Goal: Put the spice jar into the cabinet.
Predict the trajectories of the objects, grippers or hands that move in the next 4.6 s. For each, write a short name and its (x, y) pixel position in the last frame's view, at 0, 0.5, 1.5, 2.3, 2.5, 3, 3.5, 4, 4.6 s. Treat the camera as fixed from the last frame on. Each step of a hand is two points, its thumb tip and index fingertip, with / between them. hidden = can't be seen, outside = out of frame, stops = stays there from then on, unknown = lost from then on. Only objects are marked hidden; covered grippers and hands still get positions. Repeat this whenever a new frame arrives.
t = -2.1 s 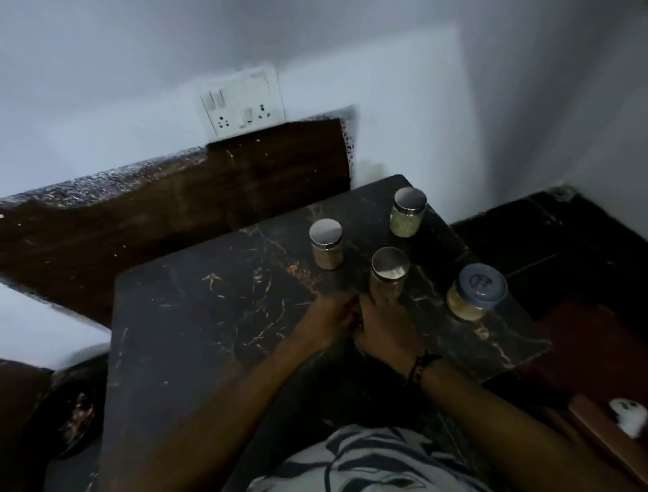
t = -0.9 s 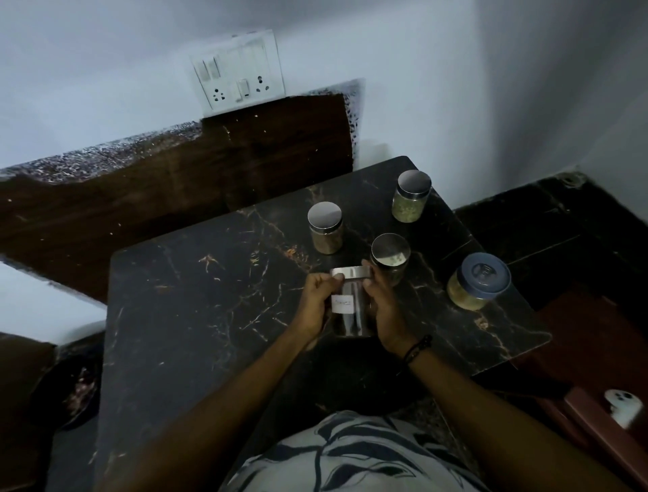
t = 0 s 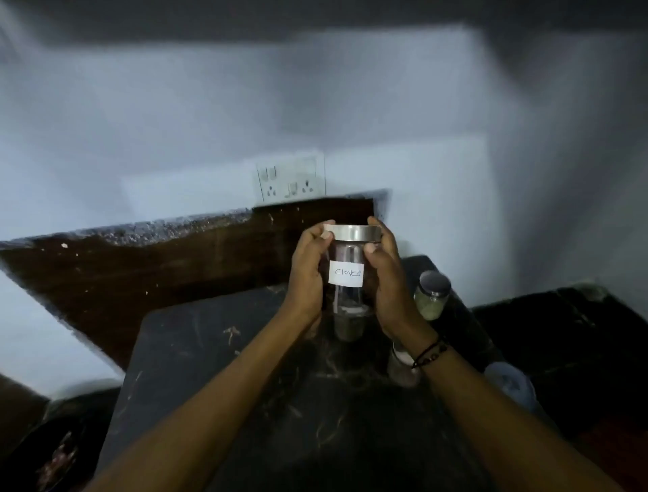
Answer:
steel-lidded cloves jar: (351, 270) outside outside outside outside stops
steel-lidded cinnamon jar: (349, 325) (349, 325) (349, 325) (349, 325) (349, 325) (349, 325) (342, 304) (343, 301) (336, 295)
left hand: (327, 239)/(335, 231) outside outside outside outside (305, 99)/(318, 92) (343, 291)/(349, 289) (340, 286)/(346, 285) (318, 275)/(324, 281)
right hand: (365, 248)/(365, 221) outside outside outside outside (320, 102)/(315, 98) (340, 305)/(346, 286) (332, 312)/(344, 285) (349, 283)/(351, 262)

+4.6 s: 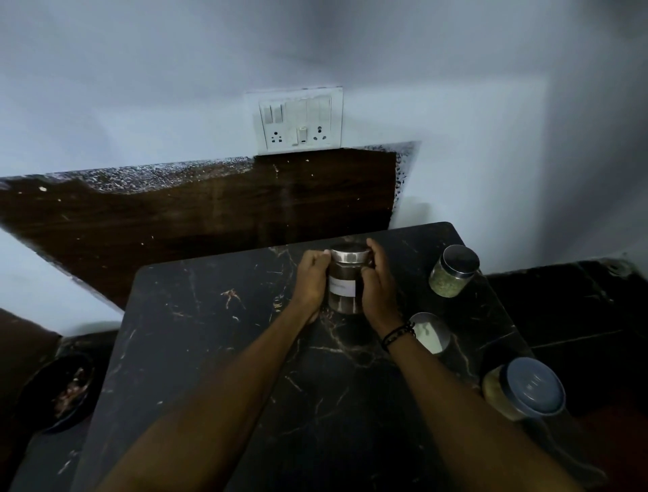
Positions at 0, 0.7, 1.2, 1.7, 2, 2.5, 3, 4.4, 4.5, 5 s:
steel-lidded cinnamon jar: (346, 280) (361, 191) outside hidden outside outside outside hidden hidden hidden
left hand: (326, 254)/(333, 260) (345, 143)/(348, 152) outside unknown
right hand: (362, 267)/(367, 241) (381, 163)/(393, 121) outside unknown

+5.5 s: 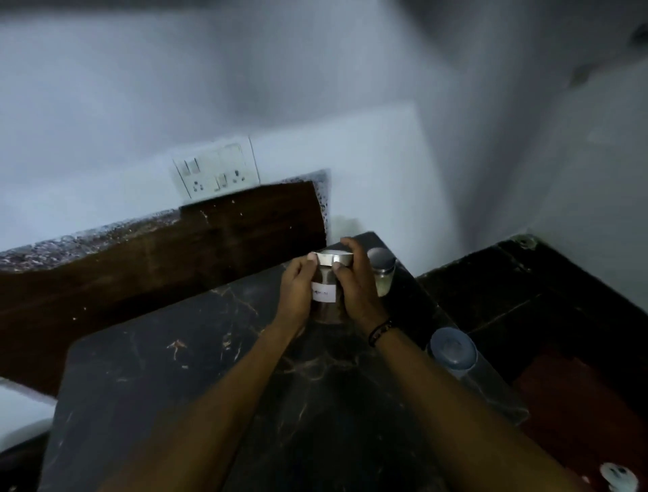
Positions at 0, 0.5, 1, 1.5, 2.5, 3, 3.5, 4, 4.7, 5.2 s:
steel-lidded cinnamon jar: (330, 287) (285, 36) outside outside outside outside stops
gray-lidded coriander powder jar: (446, 351) (446, 351) (446, 351) (446, 351) (446, 351) (446, 351) (446, 351) (450, 348) (418, 319) (398, 302)
left hand: (312, 257)/(324, 265) outside outside outside outside (387, 27)/(398, 38) (421, 303)/(422, 303) (441, 343)/(442, 320) (390, 289)/(395, 306) (384, 273)/(378, 281)
right hand: (336, 263)/(341, 237) outside outside outside outside (385, 50)/(382, 47) (419, 315)/(429, 297) (431, 359)/(445, 322) (413, 331)/(448, 291) (408, 299)/(420, 259)

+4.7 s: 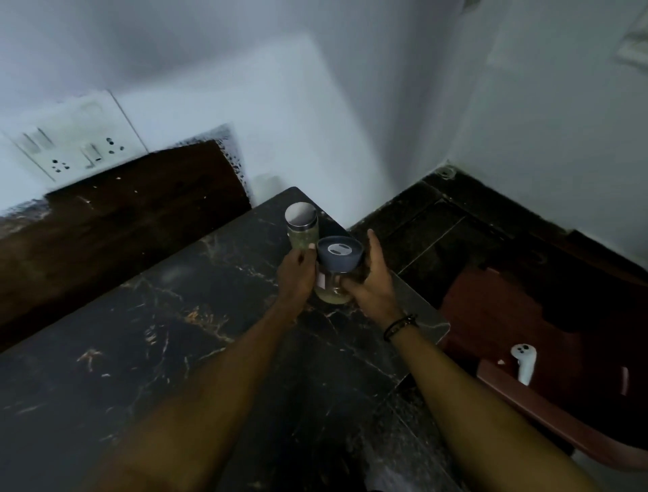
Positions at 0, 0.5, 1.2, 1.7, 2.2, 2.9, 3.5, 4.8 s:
gray-lidded coriander powder jar: (337, 270) (307, 260) hidden hidden outside outside outside outside
steel-lidded green fennel jar: (302, 225) (302, 225) (302, 225) hidden hidden hidden hidden (292, 212)
left hand: (309, 246)/(317, 262) (294, 231)/(291, 240) unknown
right hand: (336, 282)/(365, 235) (321, 253)/(327, 209) outside unknown

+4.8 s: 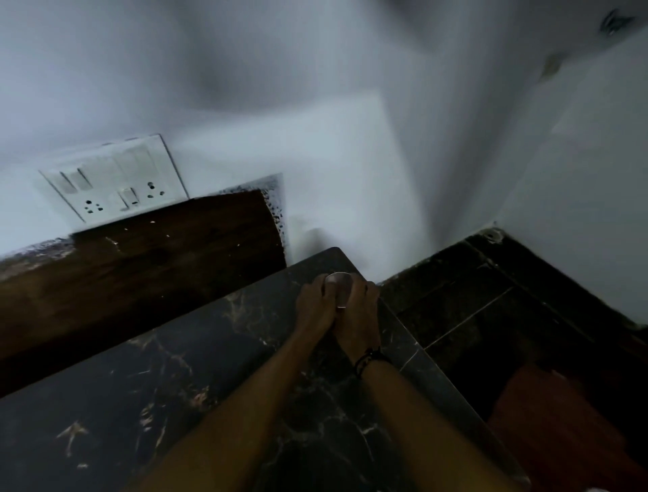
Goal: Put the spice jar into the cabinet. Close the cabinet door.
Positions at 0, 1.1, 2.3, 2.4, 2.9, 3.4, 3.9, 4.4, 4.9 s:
steel-lidded green fennel jar: (339, 294) outside hidden hidden outside outside outside stops
right hand: (324, 299)/(346, 277) outside unknown

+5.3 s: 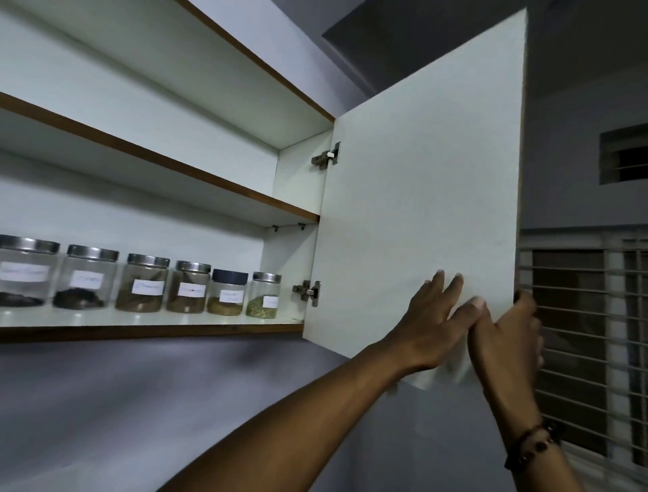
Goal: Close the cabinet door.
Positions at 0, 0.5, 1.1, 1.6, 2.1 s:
wooden cabinet door with white inside: (417, 213) (311, 203) (255, 207) (253, 210) (237, 201)
left hand: (481, 298)/(458, 273) (290, 269)/(295, 233) (122, 265)/(136, 246) (109, 265)/(121, 249) outside/(6, 215)
right hand: (480, 299)/(515, 290) (287, 286)/(290, 272) (122, 283)/(141, 259) (99, 306)/(127, 272) outside

